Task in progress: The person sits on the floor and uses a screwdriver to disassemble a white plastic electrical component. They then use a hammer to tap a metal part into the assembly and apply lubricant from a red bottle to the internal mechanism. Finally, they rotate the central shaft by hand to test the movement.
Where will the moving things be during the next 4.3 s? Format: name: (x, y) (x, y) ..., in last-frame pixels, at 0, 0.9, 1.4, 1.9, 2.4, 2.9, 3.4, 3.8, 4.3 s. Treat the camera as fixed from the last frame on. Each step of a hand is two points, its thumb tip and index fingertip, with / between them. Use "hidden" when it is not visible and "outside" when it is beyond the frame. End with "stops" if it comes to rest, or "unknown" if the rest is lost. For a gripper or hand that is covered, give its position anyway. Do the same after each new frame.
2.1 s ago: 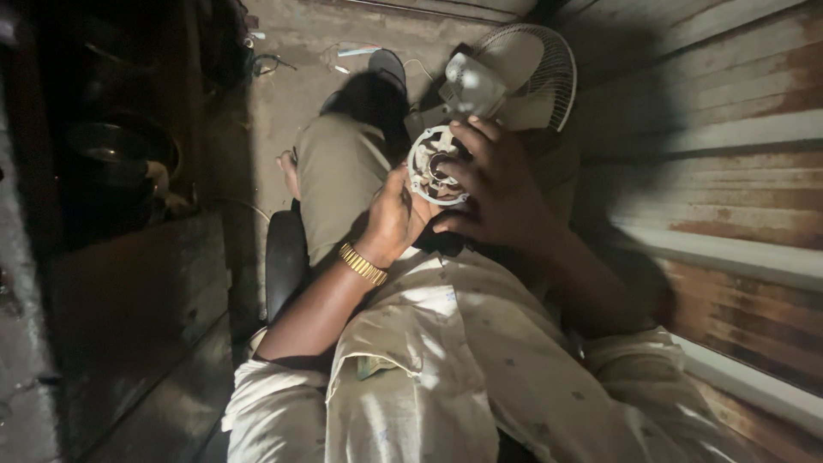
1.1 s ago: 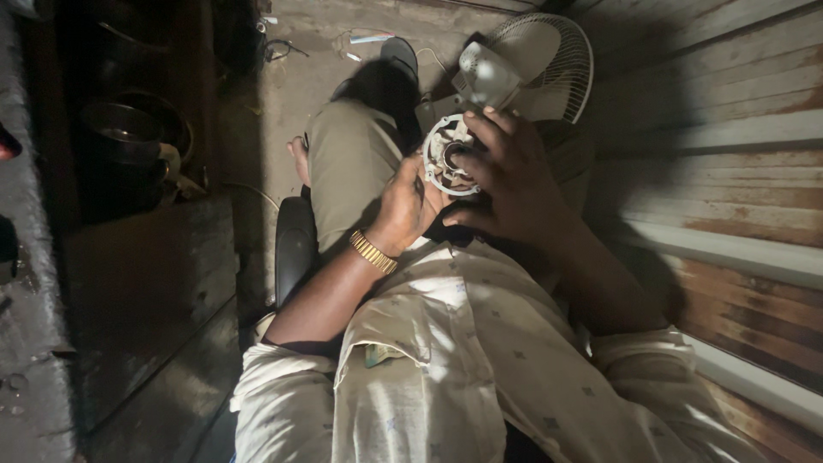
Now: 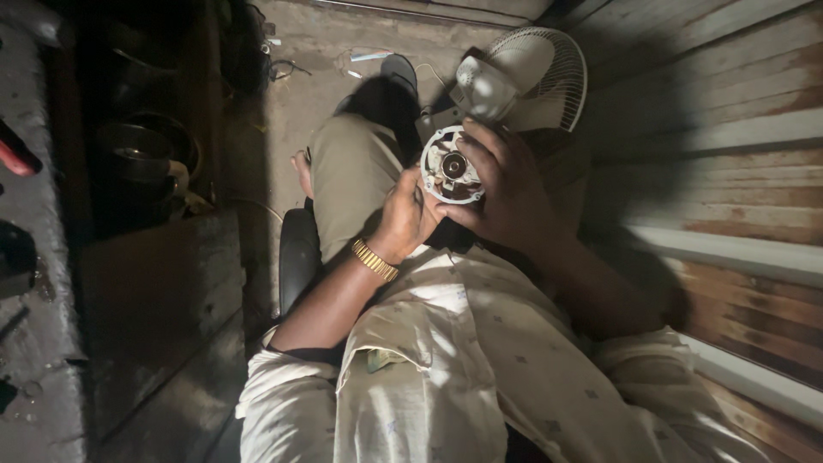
left hand: (420, 163)/(456, 153) (430, 163)/(455, 145) (428, 167)/(439, 136) stops
right hand: (440, 212)/(463, 143) (467, 217)/(473, 142) (450, 223)/(474, 142) (450, 224)/(470, 149) (451, 222)/(471, 150) (456, 223)/(477, 148) (454, 222)/(479, 148) (455, 223)/(475, 149) (447, 230)/(457, 168)

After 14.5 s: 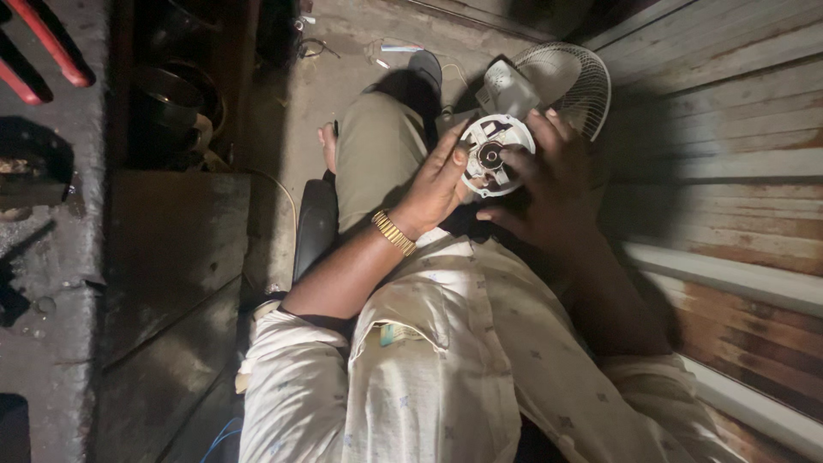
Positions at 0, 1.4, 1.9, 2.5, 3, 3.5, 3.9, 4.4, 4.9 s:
round white motor housing cover: (494, 156) (489, 148) (484, 146) (498, 154) (503, 197) (497, 140) (497, 138) (496, 133) (497, 130)
left hand: (459, 150)/(480, 121) (467, 142)/(474, 119) (465, 143)/(470, 116) (456, 133)/(470, 120) (474, 215)/(504, 162) (492, 179)/(483, 110) (495, 176)/(481, 111) stops
right hand: (474, 216)/(507, 150) (474, 203)/(498, 147) (474, 201)/(508, 135) (495, 193)/(516, 125) (515, 232)/(498, 166) (498, 199)/(524, 136) (484, 200)/(507, 140) (483, 199)/(504, 140) (480, 194)/(500, 135)

